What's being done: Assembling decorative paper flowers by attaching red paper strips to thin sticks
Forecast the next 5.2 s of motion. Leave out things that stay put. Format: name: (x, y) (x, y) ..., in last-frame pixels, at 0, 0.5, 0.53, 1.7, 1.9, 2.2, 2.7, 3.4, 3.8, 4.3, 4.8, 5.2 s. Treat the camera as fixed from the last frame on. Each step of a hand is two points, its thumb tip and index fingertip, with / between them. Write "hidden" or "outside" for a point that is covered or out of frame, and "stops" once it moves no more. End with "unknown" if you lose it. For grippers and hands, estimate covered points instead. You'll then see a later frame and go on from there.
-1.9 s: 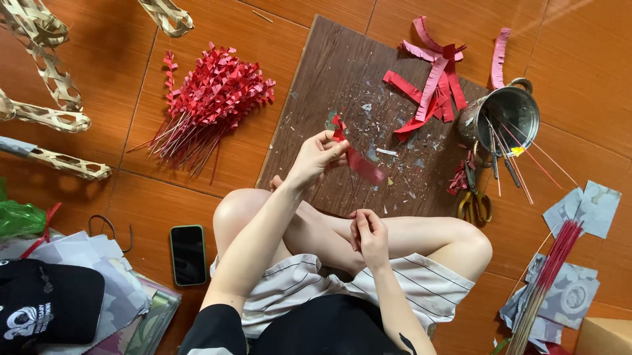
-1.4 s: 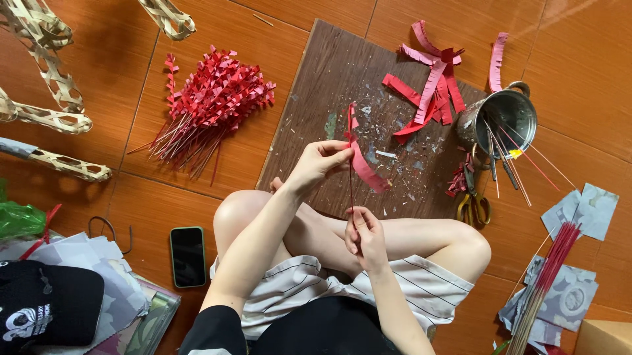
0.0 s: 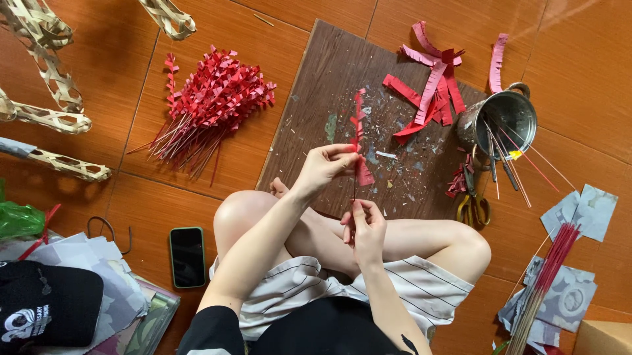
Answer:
thin stick wound with red fringed paper: (357, 153) (361, 151) (360, 151) (353, 157) (356, 154) (355, 151) (346, 141) (339, 143) (332, 137) (331, 134) (339, 129) (346, 126)
thin red stick: (529, 162) (529, 162) (529, 162) (529, 162) (529, 162) (513, 155) (511, 158) (385, 185) (497, 162) (520, 178) stops
left hand: (359, 155)/(357, 148) (363, 166)/(366, 162) (363, 165)/(365, 161) (363, 166)/(358, 165) (368, 164)/(363, 163) (368, 160)/(362, 160) (357, 148)/(352, 151) (342, 146)/(345, 148) (344, 145)/(339, 146) (341, 140)/(335, 140) (345, 140)/(344, 137) (349, 147)/(344, 130)
right hand: (358, 203)/(351, 202) (361, 203)/(353, 201) (359, 203)/(354, 200) (461, 172)/(460, 170) (516, 163)/(516, 165) (504, 169)/(505, 168) (511, 196)/(510, 193) (417, 213)/(415, 209) (503, 192)/(506, 188) (365, 195)/(372, 179) (360, 186)/(356, 184) (356, 190)/(347, 191)

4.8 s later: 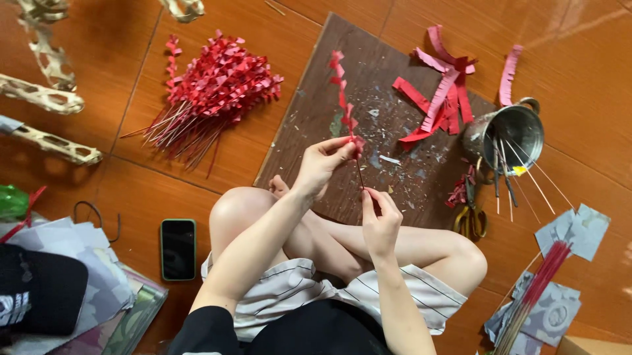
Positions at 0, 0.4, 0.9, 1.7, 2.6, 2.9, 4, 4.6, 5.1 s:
thin stick wound with red fringed paper: (351, 131) (358, 129) (350, 128) (201, 82) hidden hidden hidden hidden hidden
red fringed paper strip: hidden hidden hidden hidden (420, 138) (419, 135) (410, 125) (369, 155) (370, 167)
red fringed paper strip: hidden hidden hidden hidden hidden hidden (401, 138) (369, 160) (373, 172)
left hand: (356, 143)/(354, 139) (360, 151)/(355, 133) (359, 151)/(349, 126) (215, 116)/(199, 96) (351, 179)/(351, 169) (348, 190)/(348, 178) (382, 147)/(383, 131) (370, 148)/(367, 145) (365, 148)/(368, 146)
right hand: (367, 192)/(364, 189) (363, 195)/(353, 195) (360, 195)/(357, 187) (372, 215)/(361, 211) (430, 138)/(437, 142) (446, 101)/(448, 102) (411, 115)/(412, 108) (384, 144)/(388, 132) (377, 157)/(376, 154)

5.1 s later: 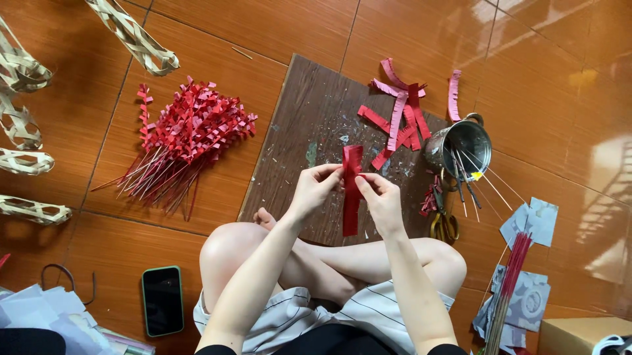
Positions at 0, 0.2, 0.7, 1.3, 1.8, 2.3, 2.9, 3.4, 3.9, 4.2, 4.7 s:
thin red stick: (484, 196) (484, 196) (484, 196) (484, 196) (484, 196) (484, 196) (484, 196) (471, 186) (470, 168) (365, 205) (343, 207)
red fringed paper strip: (352, 187) (350, 190) (348, 196) (314, 153) (303, 138) (375, 175) (343, 181) (334, 168) (331, 171) (324, 168) (324, 164)
red fringed paper strip: (352, 191) (350, 192) (347, 199) (381, 174) (411, 151) stops
left hand: (344, 170)/(346, 169) (348, 174)/(346, 169) (352, 186)/(348, 181) (302, 148)/(304, 147) (310, 155)/(308, 149) (356, 194)/(366, 184) (337, 174)/(335, 167) (332, 165)/(329, 159) (334, 163)/(327, 151) (321, 161)/(318, 156) (317, 161)/(316, 156)
right hand: (357, 178)/(354, 175) (354, 180)/(360, 165) (347, 182)/(350, 173) (405, 172)/(402, 168) (402, 176)/(397, 184) (367, 185)/(366, 179) (462, 179)/(457, 176) (471, 200)/(475, 194) (479, 208)/(477, 203) (387, 235)/(382, 229) (362, 242)/(358, 237)

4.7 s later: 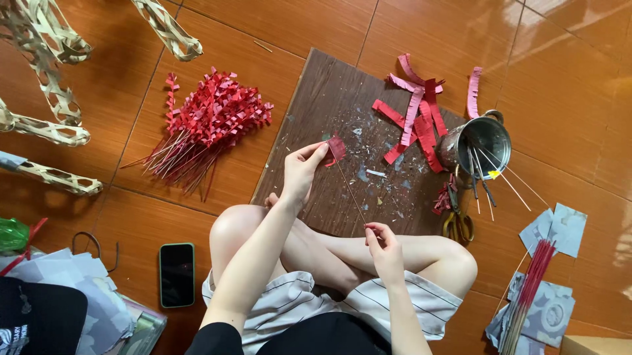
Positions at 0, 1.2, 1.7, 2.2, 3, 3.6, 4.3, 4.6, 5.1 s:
red fringed paper strip: (335, 150) (337, 156) (341, 162) (340, 162) (342, 167) (343, 169) (341, 169) (337, 160) (342, 169)
left hand: (327, 146)/(327, 142) (328, 151)/(328, 146) (328, 152)/(331, 149) (331, 154)/(335, 150) (331, 153)/(332, 152) (330, 155)/(332, 157) (329, 153)/(328, 150) (329, 150)/(331, 150) (334, 154)/(335, 154)
right hand: (369, 231)/(365, 226) (372, 233)/(370, 227) (369, 235)/(365, 229) (369, 234)/(371, 228) (369, 235)/(367, 230) (363, 237)/(356, 231) (355, 234)/(356, 226) (349, 229)/(348, 228) (353, 231)/(345, 232)

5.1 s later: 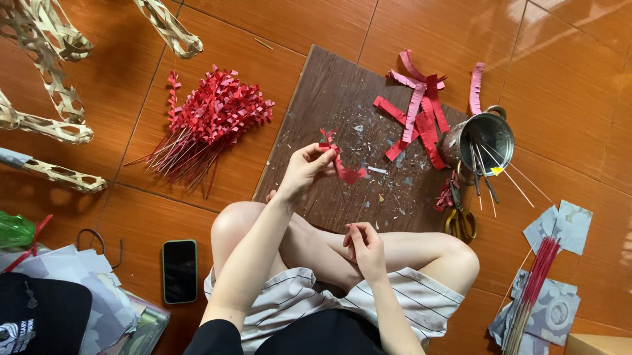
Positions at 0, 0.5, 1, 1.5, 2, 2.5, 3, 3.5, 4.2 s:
thin red stick: (342, 184) (347, 184) (346, 181) (347, 176) (353, 168) (355, 169) (357, 168) (357, 169) (357, 175)
red fringed paper strip: (343, 165) (350, 162) (348, 167) (349, 159) (355, 150) (355, 152) (357, 146) (356, 143) (352, 147)
left hand: (335, 150)/(336, 150) (344, 158)/(345, 154) (345, 161)/(346, 161) (349, 165)/(349, 165) (353, 169)/(358, 167) (355, 182)/(357, 181) (363, 180)/(361, 178) (364, 185)/(364, 182) (362, 184)/(365, 184)
right hand: (354, 228)/(347, 229) (354, 224)/(351, 226) (354, 224)/(344, 230) (352, 220)/(347, 218) (358, 212)/(346, 213) (354, 214)/(339, 212) (356, 212)/(346, 210) (363, 208)/(349, 210) (362, 204)/(357, 200)

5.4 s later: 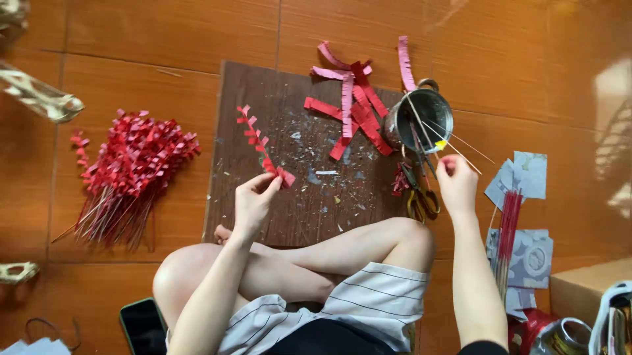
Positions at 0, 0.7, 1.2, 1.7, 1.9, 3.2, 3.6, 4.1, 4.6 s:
thin red stick: (274, 172) (267, 170) (267, 170) (270, 168) (260, 172) (274, 159) (181, 166) (165, 211) (165, 211)
red fringed paper strip: (260, 145) (247, 146) (248, 145) (249, 140) (237, 147) (261, 124) (198, 129) (181, 180) (181, 180)
red fringed paper strip: (372, 132) (372, 132) (372, 132) (372, 132) (372, 132) (372, 132) (372, 132) (372, 132) (362, 122)
thin pale stick with red end: (423, 128) (311, 212) (402, 169) (414, 168) (414, 168) (414, 168) hidden hidden hidden
left hand: (282, 179)/(279, 174) (261, 180)/(265, 177) (261, 182)/(263, 178) (266, 178)/(266, 178) (257, 176)/(259, 176) (261, 190)/(266, 184) (164, 206)/(161, 199) (280, 197)/(288, 180) (289, 206)/(289, 190)
right hand: (442, 164)/(442, 160) (355, 232)/(349, 228) (419, 194)/(416, 191) (298, 219)/(299, 206) (291, 214)/(289, 211) (298, 215)/(290, 222) (321, 236)/(312, 237) (359, 171)/(354, 172) (363, 126)/(368, 122)

